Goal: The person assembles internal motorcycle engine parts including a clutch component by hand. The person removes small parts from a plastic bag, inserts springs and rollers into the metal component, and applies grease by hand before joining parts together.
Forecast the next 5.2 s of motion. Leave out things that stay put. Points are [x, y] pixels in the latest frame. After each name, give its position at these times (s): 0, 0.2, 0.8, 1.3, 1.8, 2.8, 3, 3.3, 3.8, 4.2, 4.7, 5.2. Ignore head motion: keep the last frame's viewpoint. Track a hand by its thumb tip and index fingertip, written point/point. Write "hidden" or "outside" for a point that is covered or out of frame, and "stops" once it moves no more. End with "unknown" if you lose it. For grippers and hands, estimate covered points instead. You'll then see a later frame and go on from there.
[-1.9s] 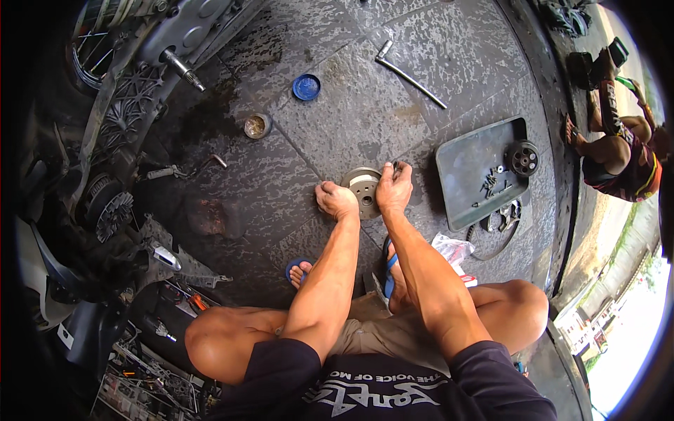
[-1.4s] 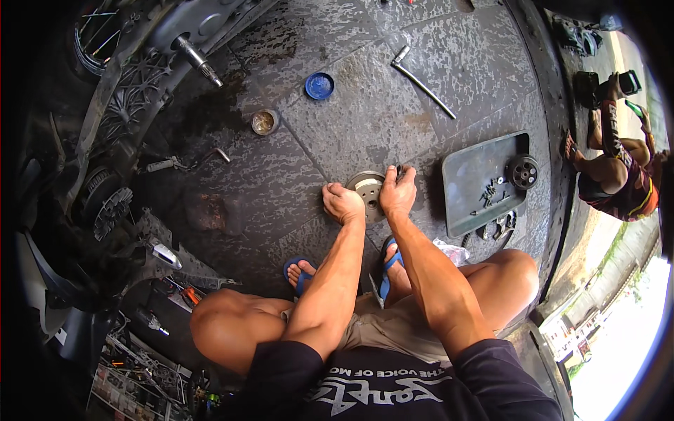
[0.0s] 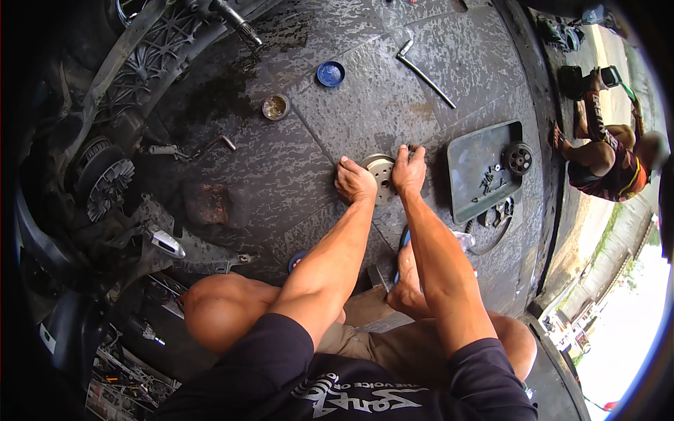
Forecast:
large metal clutch nut: [412, 155] [409, 152] hidden hidden [393, 134] [406, 149] [396, 177] [384, 185] stops
left hand: [341, 154]/[347, 161] [342, 154]/[349, 163] [346, 157]/[352, 167] [341, 162]/[349, 173] [363, 137]/[360, 154] stops
right hand: [403, 145]/[413, 147] [401, 144]/[412, 144] [395, 144]/[404, 144] [368, 139]/[383, 140] [382, 134]/[394, 134] [397, 155]/[409, 141] [391, 188]/[402, 166] [380, 197]/[389, 176] stops

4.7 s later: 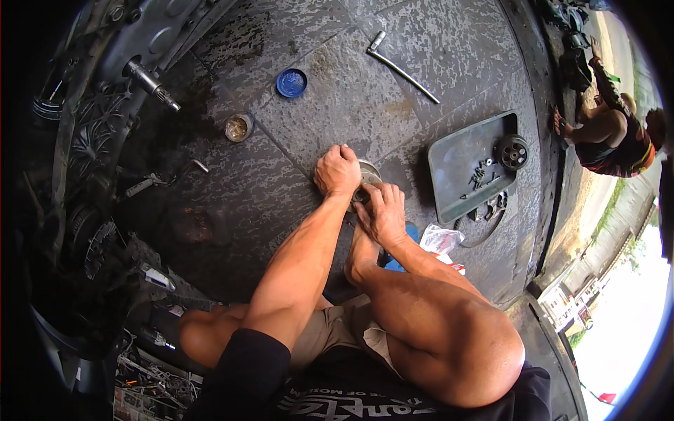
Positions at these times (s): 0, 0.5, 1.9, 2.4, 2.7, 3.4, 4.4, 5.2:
left hand: [344, 145]/[343, 155] [344, 144]/[342, 155] [359, 145]/[352, 155] [358, 145]/[351, 154] [357, 144]/[350, 154] [357, 145]/[350, 154] stops

